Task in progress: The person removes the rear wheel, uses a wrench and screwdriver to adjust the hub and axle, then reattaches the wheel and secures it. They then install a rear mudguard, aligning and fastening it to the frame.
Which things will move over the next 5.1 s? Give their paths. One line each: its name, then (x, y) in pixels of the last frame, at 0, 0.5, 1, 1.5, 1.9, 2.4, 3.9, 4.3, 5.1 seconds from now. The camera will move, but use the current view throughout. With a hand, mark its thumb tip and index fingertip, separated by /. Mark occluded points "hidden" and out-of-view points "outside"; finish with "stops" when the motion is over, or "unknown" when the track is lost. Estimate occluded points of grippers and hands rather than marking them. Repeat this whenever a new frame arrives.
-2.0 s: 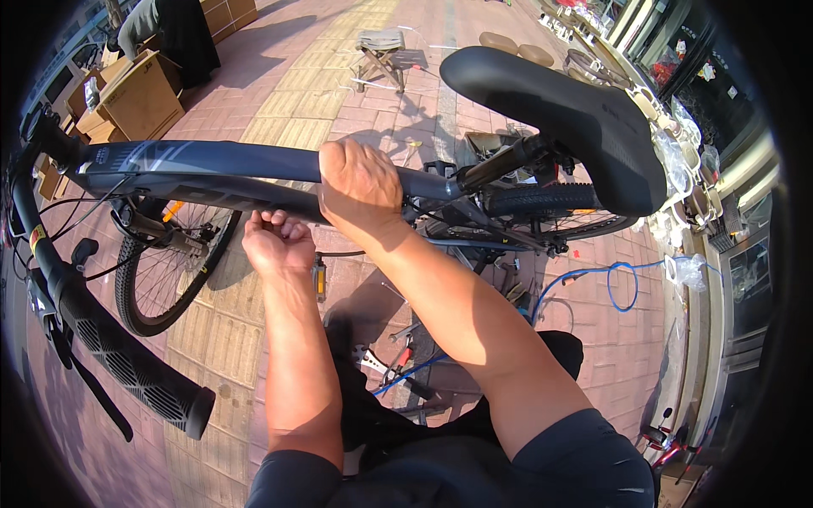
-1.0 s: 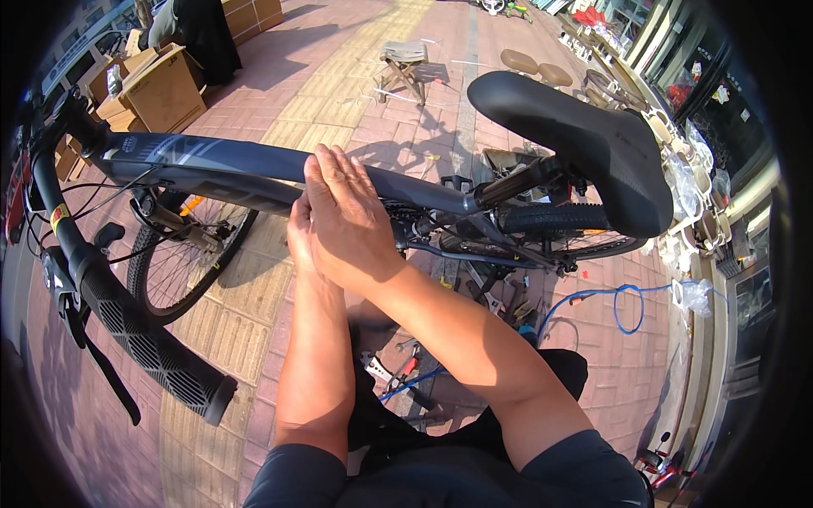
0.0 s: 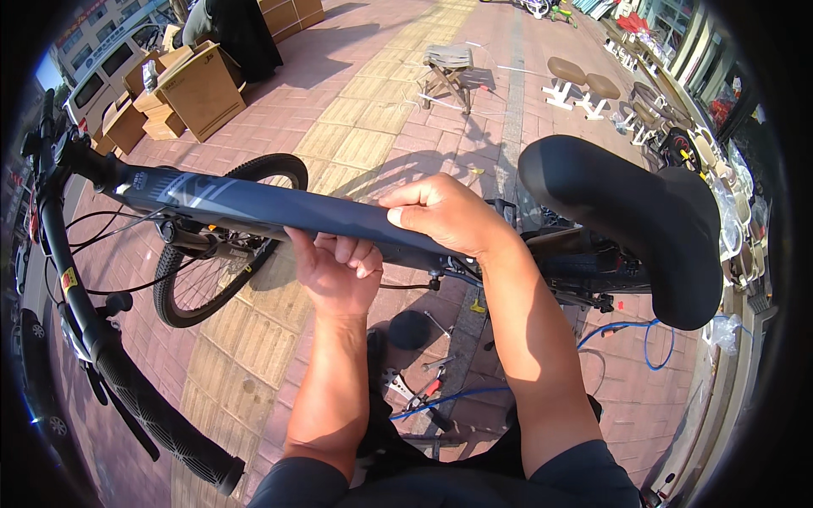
dark blue mountain bike: (379, 226) (369, 228) (369, 223) (346, 215) (346, 210) (368, 213) (341, 318) (340, 312) (377, 224)
left hand: (278, 226)/(345, 199) (278, 228)/(344, 200) (284, 224)/(346, 210) (297, 223)/(344, 222) (297, 219)/(345, 214) (303, 220)/(351, 219) (256, 266)/(313, 306) (265, 257)/(317, 293) (368, 239)/(386, 238)
right hand: (393, 215)/(380, 209) (381, 220)/(389, 224) (381, 216)/(394, 226) (279, 208)/(332, 210) (369, 213)/(365, 188) (297, 199)/(315, 176) (384, 326)/(395, 304) (390, 318)/(399, 294) (421, 266)/(431, 230)

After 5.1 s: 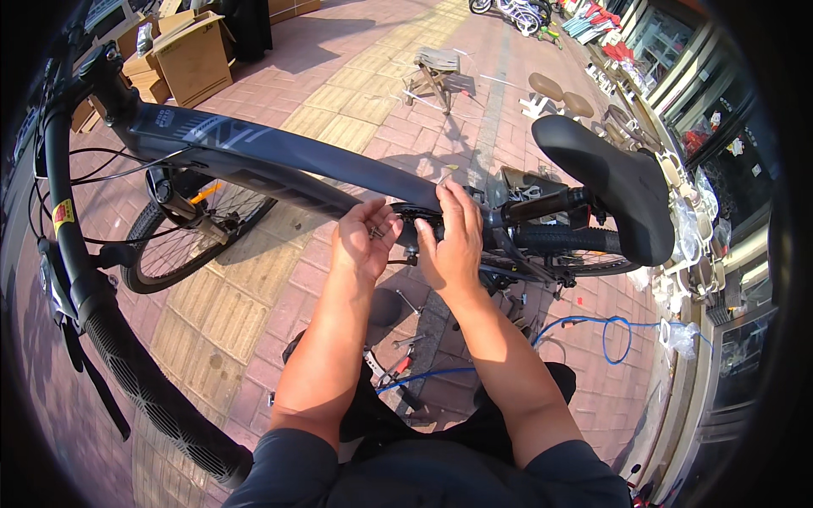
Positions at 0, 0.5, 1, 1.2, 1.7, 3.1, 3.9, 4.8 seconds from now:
left hand: (368, 201)/(383, 201) (405, 223)/(418, 236) (390, 221)/(402, 228) (372, 214)/(381, 219) (348, 202)/(359, 206) (360, 202)/(369, 206) stops
right hand: (420, 223)/(435, 188) (408, 260)/(412, 259) (417, 237)/(412, 229) (417, 230)/(410, 225) (395, 217)/(392, 214) (387, 212)/(396, 222) (388, 213)/(395, 222) (387, 219)/(396, 217)

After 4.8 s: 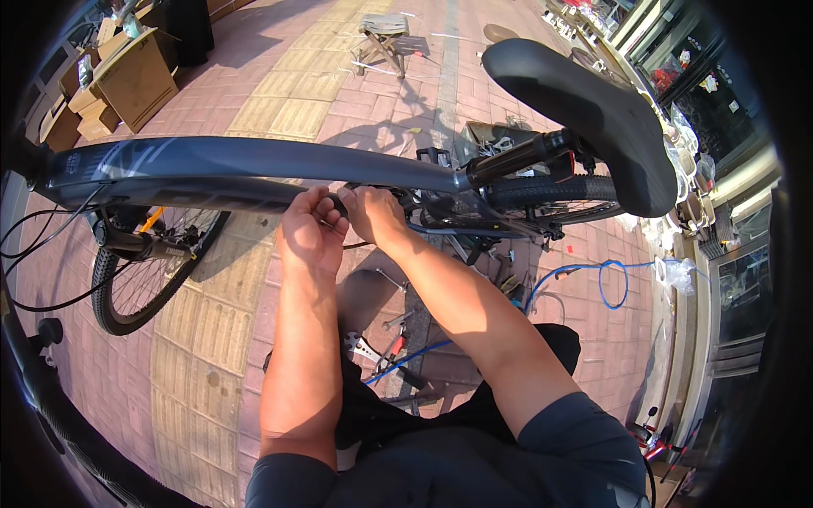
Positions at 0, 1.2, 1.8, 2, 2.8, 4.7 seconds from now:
left hand: (310, 189)/(323, 188) (293, 208)/(302, 208) (289, 204)/(291, 204) stops
right hand: (347, 200)/(357, 196) (329, 194)/(326, 191) (321, 187)/(334, 189) (318, 184)/(337, 192) (328, 192)/(337, 184) (330, 188)/(342, 191)

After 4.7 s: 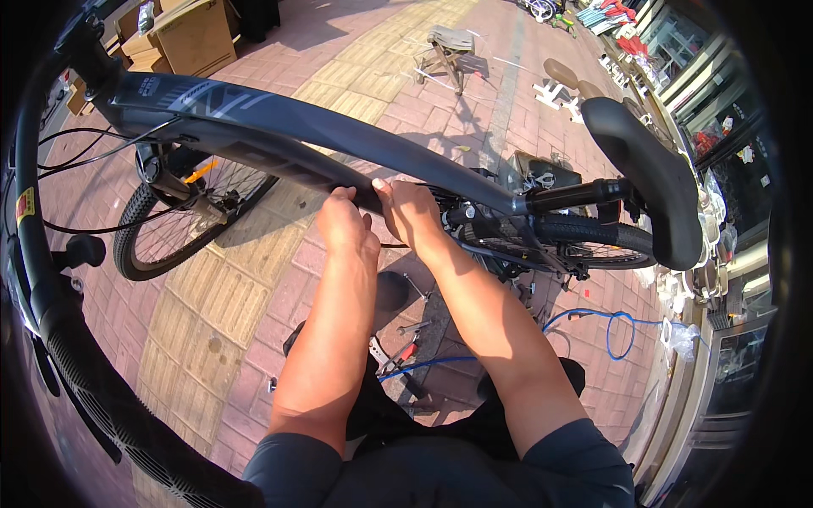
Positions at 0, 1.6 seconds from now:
left hand: (347, 187)/(349, 186) (384, 245)/(366, 224)
right hand: (387, 185)/(396, 190) (529, 279)/(535, 273)

